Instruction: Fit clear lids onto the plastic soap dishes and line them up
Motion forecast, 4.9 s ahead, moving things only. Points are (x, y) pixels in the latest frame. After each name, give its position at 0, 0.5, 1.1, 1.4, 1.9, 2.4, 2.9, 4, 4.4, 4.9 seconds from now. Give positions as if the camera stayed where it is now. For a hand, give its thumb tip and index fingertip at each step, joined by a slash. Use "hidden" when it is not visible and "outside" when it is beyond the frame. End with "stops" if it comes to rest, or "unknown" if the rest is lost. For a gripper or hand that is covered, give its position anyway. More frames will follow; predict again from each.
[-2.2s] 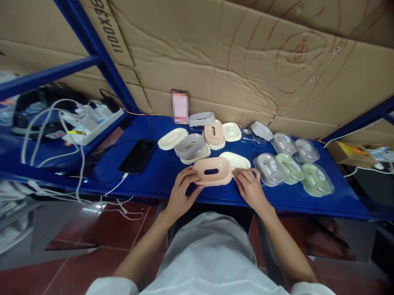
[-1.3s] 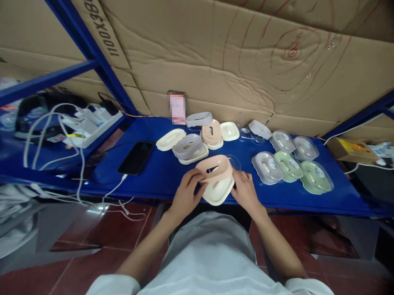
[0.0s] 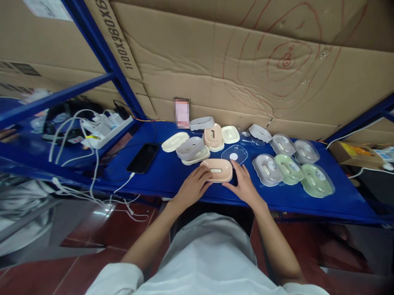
peach soap dish insert: (217, 170) (207, 177) (212, 173) (213, 173) (213, 173) (214, 176) (213, 176) (243, 152) (246, 154) (246, 154)
cream soap dish base: (217, 177) (207, 182) (212, 179) (214, 179) (214, 179) hidden hidden hidden hidden hidden
clear lid with round sticker: (235, 156) (235, 156) (235, 156) (235, 156) (237, 160) (212, 167) (211, 172) (243, 149) (246, 152) (246, 152)
grey soap dish insert: (190, 147) (190, 147) (192, 147) (194, 150) (191, 152) (191, 152) (191, 152) (191, 152) (203, 164) (187, 162)
cream soap dish base: (196, 157) (196, 157) (196, 157) (196, 157) (196, 157) (196, 157) (196, 157) (196, 157) (200, 162) (205, 167)
left hand: (211, 183)/(214, 177) (201, 190)/(206, 185) (196, 167)/(198, 158) (190, 160)/(191, 154) (208, 187)/(213, 180) (206, 187)/(210, 173) (204, 185)/(205, 176) (196, 172)/(192, 156) (198, 178)/(202, 173) (185, 174)/(186, 169)
right hand: (223, 183)/(231, 159) (220, 188)/(223, 165) (222, 187)/(217, 175) (223, 185)/(220, 171) (248, 171)/(243, 163) (226, 164)/(223, 156) (219, 189)/(213, 174) (234, 161)/(236, 146) (220, 158)/(218, 145) (218, 166)/(211, 162)

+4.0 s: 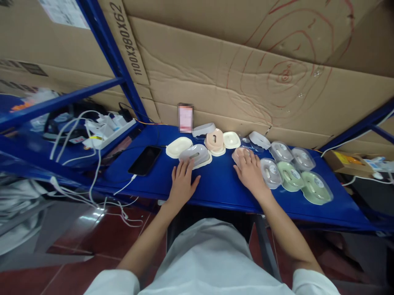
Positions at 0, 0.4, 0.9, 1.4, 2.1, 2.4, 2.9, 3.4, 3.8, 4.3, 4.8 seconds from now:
grey soap dish insert: (195, 155) (206, 168) (190, 165) (201, 165) (202, 166) (202, 166) (204, 166) (208, 166) (211, 169) (212, 171) (214, 168)
cream soap dish base: (202, 162) (205, 166) (208, 171) (204, 173) hidden hidden hidden hidden hidden hidden hidden
clear lid with round sticker: hidden hidden hidden hidden hidden hidden hidden (202, 140) (200, 141) (213, 160) (214, 164)
left hand: (198, 175)/(195, 159) (200, 181)/(204, 176) (188, 176)/(188, 172) (196, 179)/(200, 173) (199, 178)/(203, 171) (194, 161)/(197, 156) (199, 147)/(198, 137) (202, 148)/(202, 141) (205, 150)/(205, 142) (204, 167)/(209, 158) (209, 177)/(213, 165)
right hand: (235, 165)/(237, 151) (221, 162)/(219, 150) (219, 170)/(212, 166) (211, 178)/(206, 166) (211, 175)/(207, 168) (210, 176)/(207, 170) (211, 175)/(208, 170) (211, 175)/(213, 170) (212, 173)/(217, 173) (214, 170)/(215, 153) (216, 179)/(214, 160)

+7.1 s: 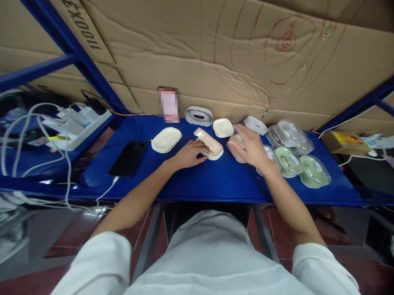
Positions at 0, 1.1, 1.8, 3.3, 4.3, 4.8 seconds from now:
peach soap dish insert: (208, 141) (211, 151) (209, 143) (207, 143) (205, 149) (201, 148)
cream soap dish base: (214, 153) (193, 143) (194, 148) (205, 152) hidden hidden
clear lid with round sticker: (240, 128) (240, 128) (240, 128) (241, 121) (206, 144) (202, 144)
cream soap dish base: (223, 127) (223, 127) (223, 127) (231, 114) (213, 132) (213, 132)
left hand: (206, 157)/(209, 155) (194, 151)/(196, 143) (195, 156)/(198, 139) (201, 153)/(206, 143) (203, 163)/(200, 131) (202, 159)/(202, 134)
right hand: (235, 144)/(235, 128) (207, 163)/(212, 163) (215, 153)/(208, 149) (243, 110)/(244, 110) (217, 134)/(216, 129) (205, 154)/(204, 137)

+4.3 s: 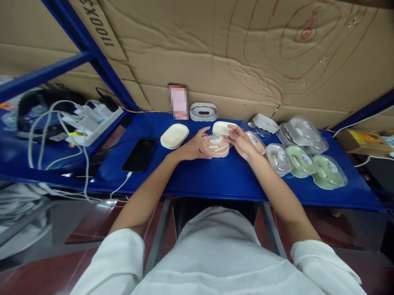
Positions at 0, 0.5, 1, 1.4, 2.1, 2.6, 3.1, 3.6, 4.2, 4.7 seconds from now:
peach soap dish insert: (255, 143) (255, 143) (255, 143) (255, 143) (255, 143) (255, 143) (255, 143) (221, 148) (219, 151) (222, 155)
clear lid with round sticker: (255, 141) (255, 141) (255, 141) (255, 141) (255, 141) (255, 141) (236, 143) (221, 145) (217, 139) (213, 139)
peach soap dish insert: (215, 147) (211, 145) (210, 145) (210, 146) (206, 130) (208, 133) (216, 136) (266, 129) stops
clear lid with round sticker: (216, 142) (211, 141) (210, 142) (210, 142) (205, 127) (206, 130) (215, 132) (266, 127) stops
grey soap dish insert: (265, 123) (265, 123) (265, 123) (265, 123) (267, 122) (260, 123) (242, 127) stops
clear plastic lid: (259, 129) (259, 129) (259, 129) (259, 129) (253, 126) (250, 127) (242, 130) (231, 133) (231, 134) (229, 130)
left hand: (213, 160)/(209, 128) (211, 156)/(211, 131) (211, 156)/(211, 132) (210, 156)/(211, 133) (205, 143)/(199, 119) (207, 145)/(202, 122) (214, 150)/(210, 123) (212, 156)/(219, 137) (207, 145)/(211, 142) (218, 163)/(219, 162)
right hand: (227, 131)/(225, 126) (214, 152)/(213, 135) (213, 156)/(207, 139) (213, 157)/(208, 138) (241, 131)/(248, 122) (248, 128)/(258, 123) (220, 149)/(214, 124) (261, 130)/(277, 123) (244, 137)/(236, 132) (230, 144)/(229, 140)

